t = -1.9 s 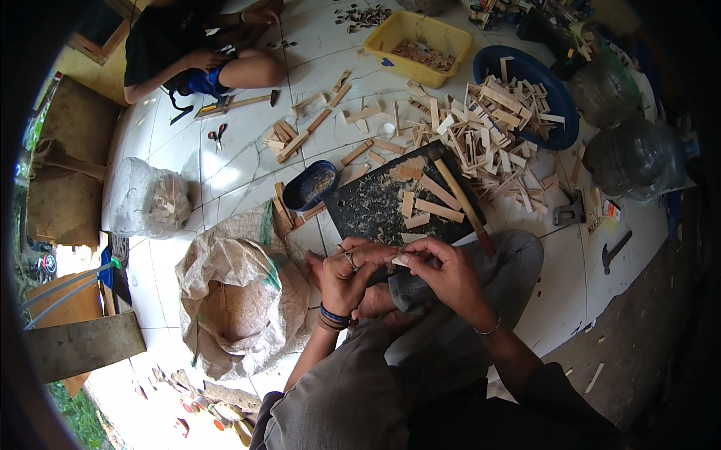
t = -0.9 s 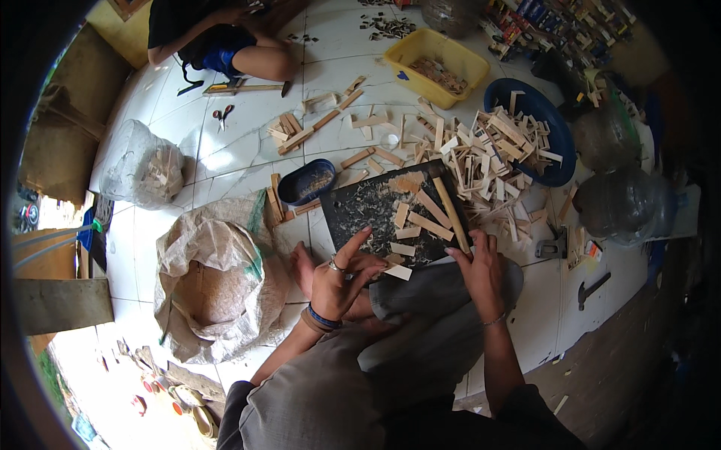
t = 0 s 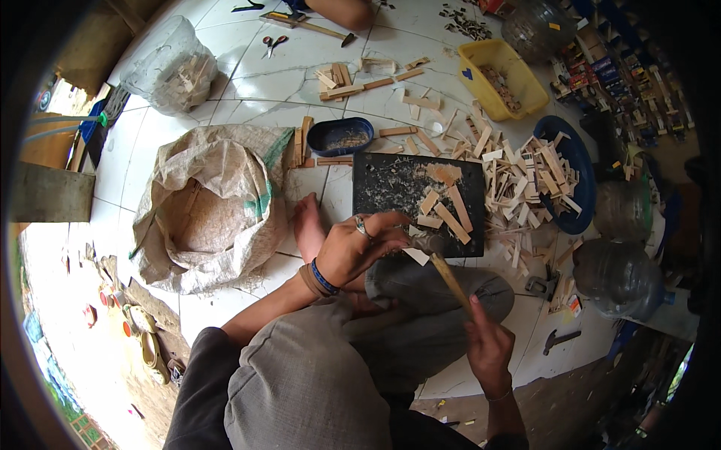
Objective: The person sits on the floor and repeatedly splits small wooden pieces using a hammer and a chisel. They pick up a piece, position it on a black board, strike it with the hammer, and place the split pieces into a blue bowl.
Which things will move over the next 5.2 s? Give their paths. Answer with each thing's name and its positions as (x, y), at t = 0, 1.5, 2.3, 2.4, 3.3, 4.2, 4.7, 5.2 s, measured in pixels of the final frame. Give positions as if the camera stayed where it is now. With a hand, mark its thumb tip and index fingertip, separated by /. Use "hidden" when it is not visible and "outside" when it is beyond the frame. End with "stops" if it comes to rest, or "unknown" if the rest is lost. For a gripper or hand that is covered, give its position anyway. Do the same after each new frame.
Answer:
wooden-handled hammer with red grip: (452, 283) (440, 204) (438, 206) (438, 205) (441, 207) (438, 207) (425, 204) (416, 201)
left hand: (397, 246)/(399, 218) (409, 254)/(411, 234) (411, 256)/(412, 235) (412, 255)/(412, 234) (412, 255)/(413, 233) (410, 258)/(415, 234) (397, 246)/(410, 242) (395, 247)/(405, 244)
right hand: (464, 322)/(472, 294) (433, 247)/(430, 258) (435, 247)/(430, 261) (435, 248)/(430, 261) (436, 249)/(429, 261) (431, 249)/(428, 262) (422, 246)/(421, 247) (414, 245)/(417, 247)

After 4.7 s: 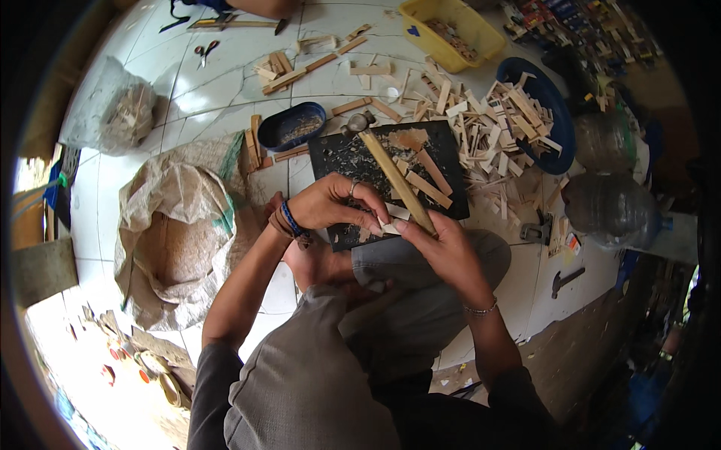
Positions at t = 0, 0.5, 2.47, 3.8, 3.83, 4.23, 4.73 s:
wooden-handled hammer with red grip: (394, 178) (381, 177) (411, 162) stops
right hand: (401, 223)/(401, 222) (392, 223)/(397, 223) (399, 206)/(403, 216) stops

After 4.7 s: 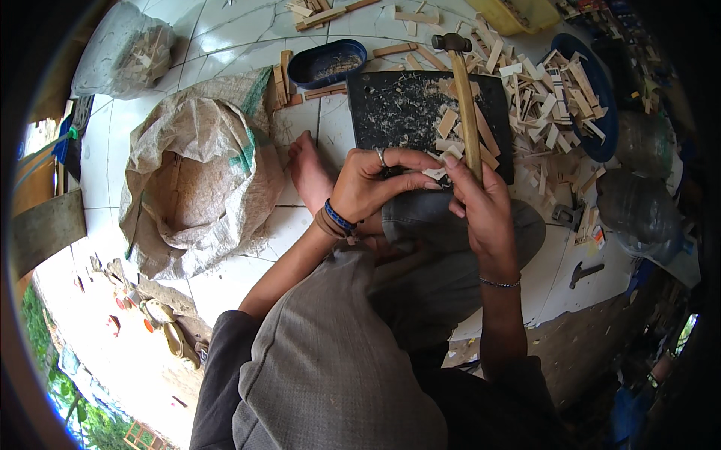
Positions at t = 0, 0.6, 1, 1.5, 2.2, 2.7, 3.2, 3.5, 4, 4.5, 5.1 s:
wooden-handled hammer with red grip: (466, 108) (469, 107) (469, 106) (469, 108) (459, 113) (487, 213) (515, 232) (509, 228) (495, 223) (490, 216) (504, 225)
small L-shaped assembly of wooden slats: (434, 173) (433, 172) (433, 172) (430, 175) (435, 179) (438, 174) (442, 157) (443, 156) (439, 154) (433, 163) (438, 158)
left hand: (426, 185)/(433, 165) (425, 183)/(431, 165) (425, 183)/(431, 164) (428, 189)/(431, 172) (421, 190)/(426, 177) (422, 189)/(426, 176) (424, 188)/(427, 176) (426, 184)/(431, 173) (426, 183)/(428, 170) (430, 185)/(425, 150) (422, 178)/(413, 147)
right hand: (449, 158)/(448, 165) (449, 156)/(447, 163) (450, 156)/(447, 164) (448, 157)/(443, 166) (446, 163)/(441, 167) (503, 255)/(509, 223) (504, 270)/(517, 239) (504, 271)/(515, 241) (500, 267)/(510, 233) (499, 267)/(506, 231) (500, 266)/(513, 235)

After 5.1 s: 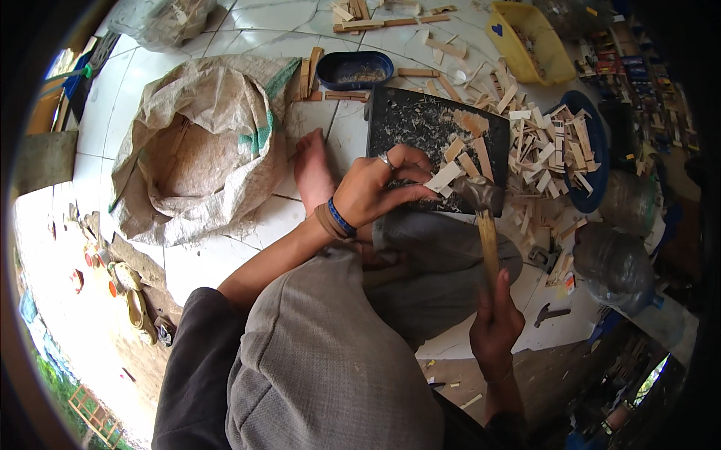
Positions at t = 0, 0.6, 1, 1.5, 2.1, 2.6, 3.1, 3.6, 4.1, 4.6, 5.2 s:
wooden-handled hammer with red grip: (490, 250) (470, 239) (468, 240) (501, 249) (490, 222) (501, 192) (496, 177) stops
small L-shaped assembly of wooden slats: (442, 179) (437, 182) (439, 181) (443, 179) (424, 156) (425, 163) (410, 167) (450, 202) (445, 200) (423, 209) (415, 191)
left hand: (422, 194)/(421, 164) (423, 197)/(419, 169) (424, 198)/(419, 169) (424, 196)/(419, 166) (415, 165)/(412, 134) (405, 159)/(421, 132) (406, 143)/(435, 135) (429, 202)/(453, 174) (429, 213)/(450, 184) (391, 218)/(413, 202) (397, 209)/(410, 182)
right hand: (479, 288)/(497, 259) (474, 293)/(487, 259) (478, 296)/(495, 262) (477, 298)/(498, 267) (484, 258)/(504, 231) (492, 227)/(505, 210) (492, 211)/(504, 195) (475, 220)/(479, 196) (450, 222)/(455, 199) (426, 206)/(409, 214) (437, 198)/(445, 186)

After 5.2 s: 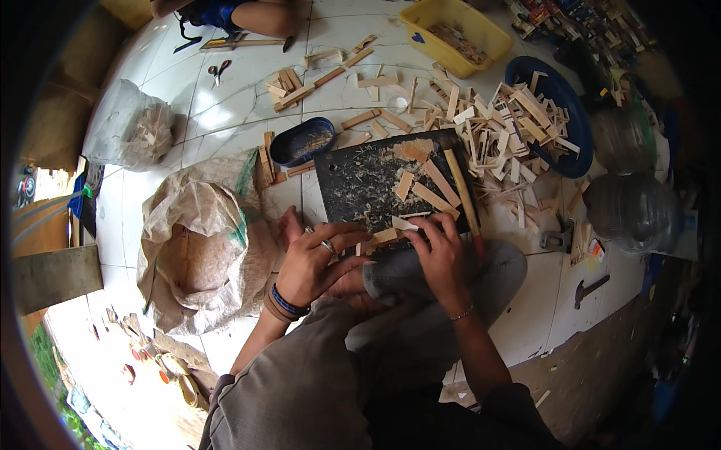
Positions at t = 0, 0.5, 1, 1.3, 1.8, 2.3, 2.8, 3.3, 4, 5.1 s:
small L-shaped assembly of wooden slats: (381, 237) (407, 237) (410, 240) (413, 240) (416, 242) (420, 245) (420, 247) (419, 247) (416, 248) (407, 248)
left hand: (364, 262)/(365, 235) (394, 256)/(401, 221) (398, 260)/(400, 236) (400, 263)/(402, 237) (401, 265)/(404, 239) (405, 265)/(407, 243) (405, 267)/(407, 244) (405, 270)/(407, 245) (402, 275)/(405, 243) (346, 184)/(357, 153)
right hand: (411, 233)/(415, 219) (420, 246)/(422, 238) (420, 239)/(418, 220) (421, 238)/(419, 219) (424, 240)/(425, 221) (420, 247)/(426, 221) (420, 248)/(426, 221) (419, 247)/(426, 222) (415, 249)/(424, 224) (409, 253)/(417, 225)

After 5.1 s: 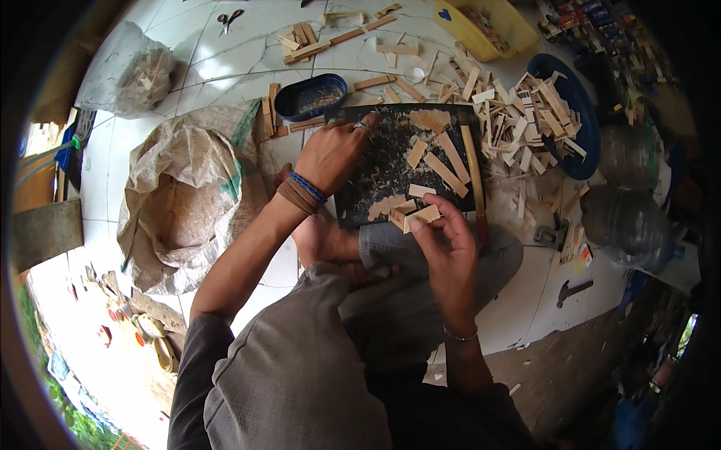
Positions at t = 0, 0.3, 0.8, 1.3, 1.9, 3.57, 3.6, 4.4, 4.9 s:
wooden-handled hammer with red grip: (474, 172) (474, 172) (474, 172) (474, 172) (474, 172) (474, 172) (474, 172) (473, 169) (491, 250)
left hand: (354, 145)/(370, 114) (367, 143)/(382, 111) (376, 149)/(395, 129) (396, 192)/(409, 175) (396, 225)/(398, 216) (387, 233)/(409, 222) (388, 233)/(408, 222) (394, 224)/(397, 202) (398, 222)/(392, 208)
right hand: (416, 223)/(426, 196) (414, 223)/(425, 195) (412, 222)/(423, 194) (417, 219)/(427, 193) (417, 218)/(426, 192) (414, 216)/(421, 187) (414, 216)/(421, 188) (477, 204)/(490, 198) (497, 295)/(503, 263)

